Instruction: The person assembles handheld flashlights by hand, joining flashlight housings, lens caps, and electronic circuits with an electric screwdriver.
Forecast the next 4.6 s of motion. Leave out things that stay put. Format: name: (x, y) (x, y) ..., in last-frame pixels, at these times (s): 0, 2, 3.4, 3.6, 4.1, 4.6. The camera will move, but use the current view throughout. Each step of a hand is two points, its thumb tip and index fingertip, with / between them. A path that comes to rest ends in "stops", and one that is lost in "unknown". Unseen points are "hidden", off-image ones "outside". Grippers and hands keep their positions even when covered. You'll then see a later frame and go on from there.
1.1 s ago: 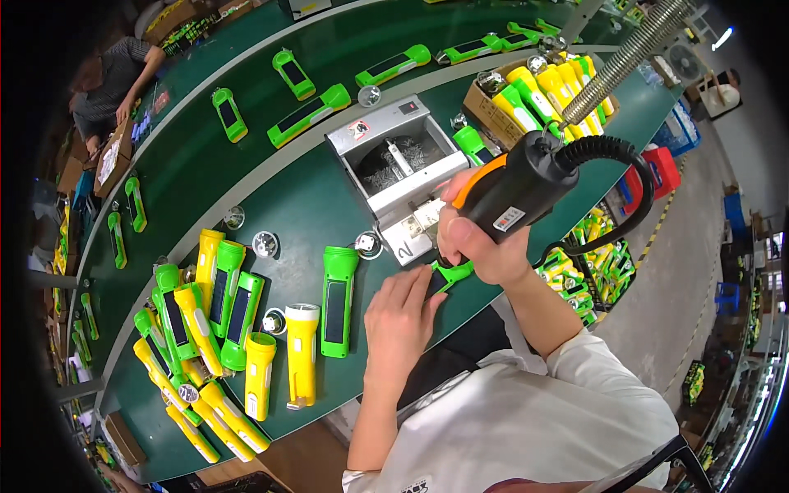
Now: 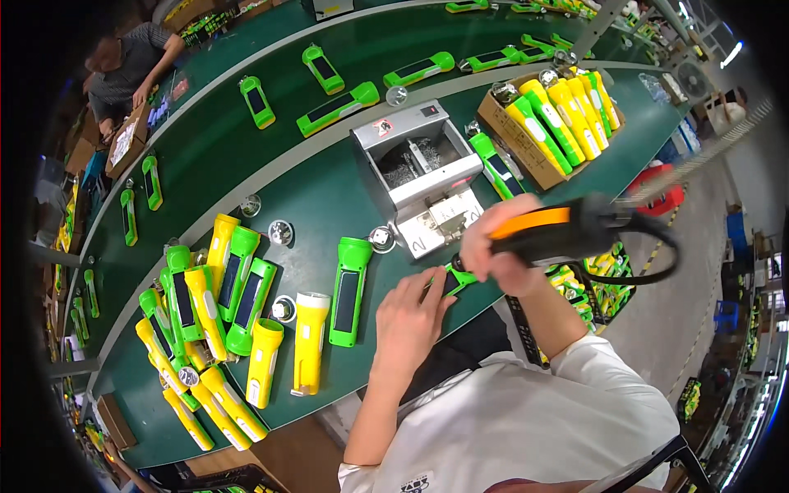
black and orange electric screwdriver: (542, 234) (520, 248) (613, 213) (618, 217) (627, 205) (571, 183)
green and yellow solar flashlight: (444, 282) (437, 273) (274, 125) (288, 131) stops
green and yellow solar flashlight: (256, 102) (256, 102) (256, 102) (256, 102) (295, 56) (417, 327)
left hand: (450, 300)/(441, 273) (440, 292)/(432, 266) (268, 146)/(266, 129) (329, 67)/(308, 61) (317, 45)/(303, 25) (418, 352)/(417, 310)
right hand: (489, 268)/(492, 218) (458, 271)/(469, 232) (603, 237)/(585, 198) (592, 240)/(593, 198) (582, 199)/(600, 177) (512, 181)/(525, 155)

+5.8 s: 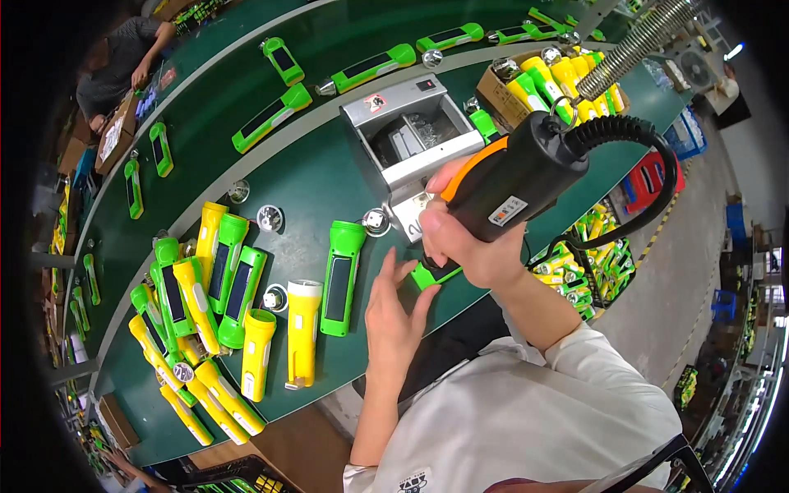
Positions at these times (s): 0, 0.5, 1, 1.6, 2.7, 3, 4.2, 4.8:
black and orange electric screwdriver: (508, 185) (484, 207) (453, 256) (594, 180) (520, 232) (514, 235) (586, 242) (588, 188)
green and yellow solar flashlight: (436, 270) (431, 274) (406, 283) (457, 256) (432, 267) (432, 268) (436, 262) (441, 260)
left hand: (433, 288)/(394, 250) (436, 288)/(375, 246) (428, 291)/(360, 251) (430, 291)/(395, 255) (427, 290)/(418, 271) (427, 292)/(419, 269) (411, 303)/(403, 281) (440, 284)/(433, 254)
right hand: (426, 215)/(436, 177) (407, 236)/(416, 203) (389, 285)/(396, 256) (540, 165)/(555, 135) (435, 256)/(450, 224) (430, 254)/(444, 225) (509, 254)/(532, 213) (510, 176)/(539, 145)

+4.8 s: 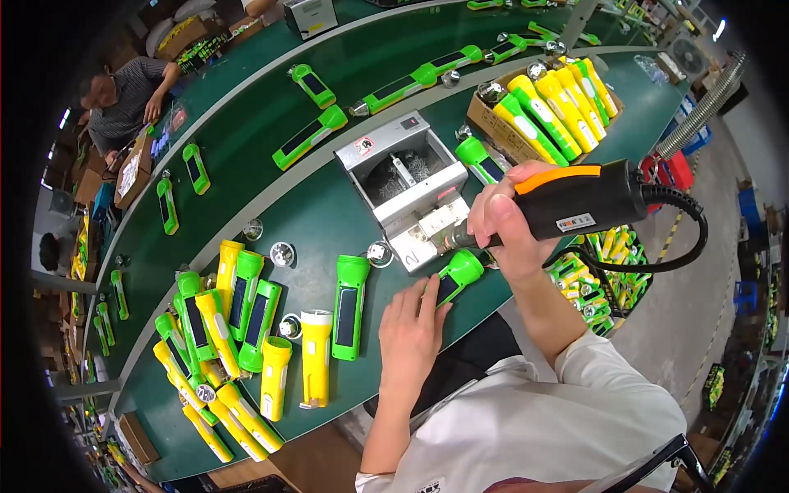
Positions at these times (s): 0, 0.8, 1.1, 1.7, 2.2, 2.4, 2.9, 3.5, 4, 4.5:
black and orange electric screwdriver: (565, 203) (499, 149) (496, 177) (490, 239) (551, 228) (571, 213) (472, 126) (525, 207) (512, 270) (482, 263)
green and yellow solar flashlight: (446, 283) (440, 282) (443, 282) (442, 289) (440, 286) (442, 283) (441, 285) (442, 282) (440, 287) (430, 291)
right hand: (488, 202)/(513, 168) (433, 187)/(442, 164) (431, 210)/(441, 180) (419, 261)/(428, 242) (486, 243)/(499, 212) (506, 205)/(525, 178) (408, 168)/(422, 149) (459, 230)/(472, 204) (453, 286)/(466, 261) (434, 283)/(442, 269)

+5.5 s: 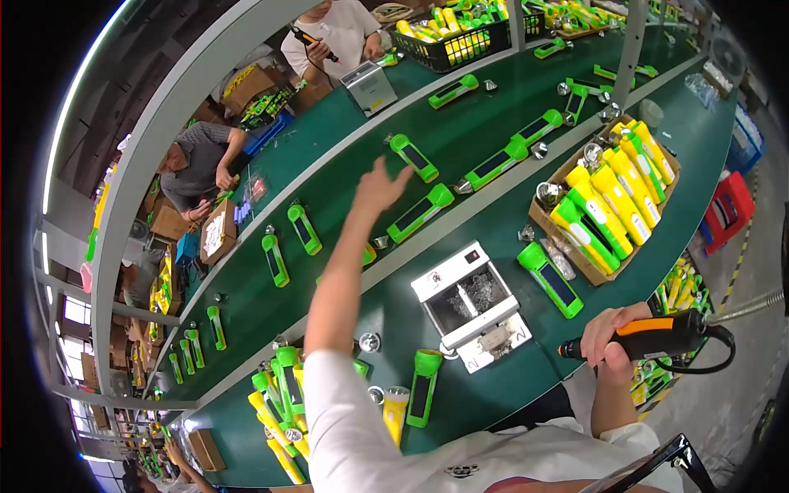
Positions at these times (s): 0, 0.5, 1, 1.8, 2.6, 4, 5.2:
black and orange electric screwdriver: (644, 338) (627, 338) (583, 340) (523, 347) (495, 390) (501, 294) (512, 406)
green and yellow solar flashlight: (413, 158) (372, 194) (476, 416) (498, 376) hidden (510, 364) (528, 349)
left hand: (410, 173)/(377, 159) (372, 239)/(352, 198) (458, 439)/(456, 415) (487, 395)/(459, 369) (488, 395)/(430, 369) (485, 391)/(467, 373) (486, 391)/(478, 375)
right hand: (609, 348)/(620, 318) (586, 348)/(600, 313) (530, 346)/(543, 321) (471, 369)/(475, 345) (450, 401)/(453, 386) (459, 324)/(467, 310) (468, 409)/(471, 400)

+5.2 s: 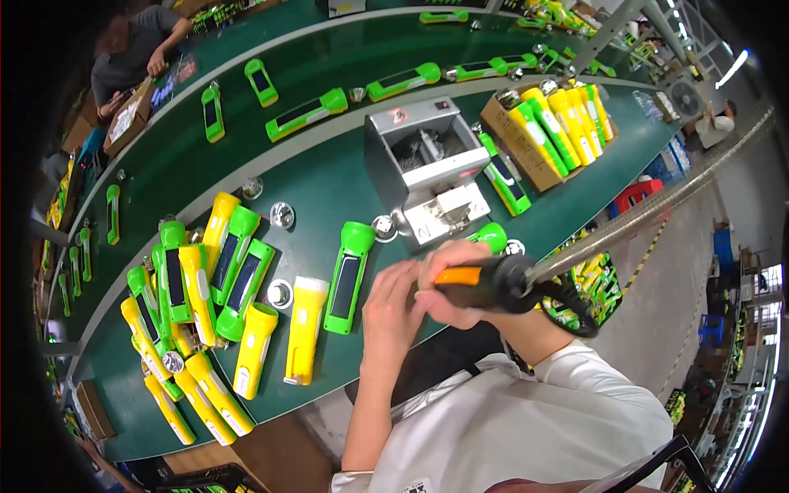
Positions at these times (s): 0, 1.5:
black and orange electric screwdriver: (483, 283) (484, 106)
green and yellow solar flashlight: (475, 244) (433, 271)
right hand: (419, 296)/(430, 275) (439, 144)/(446, 133)

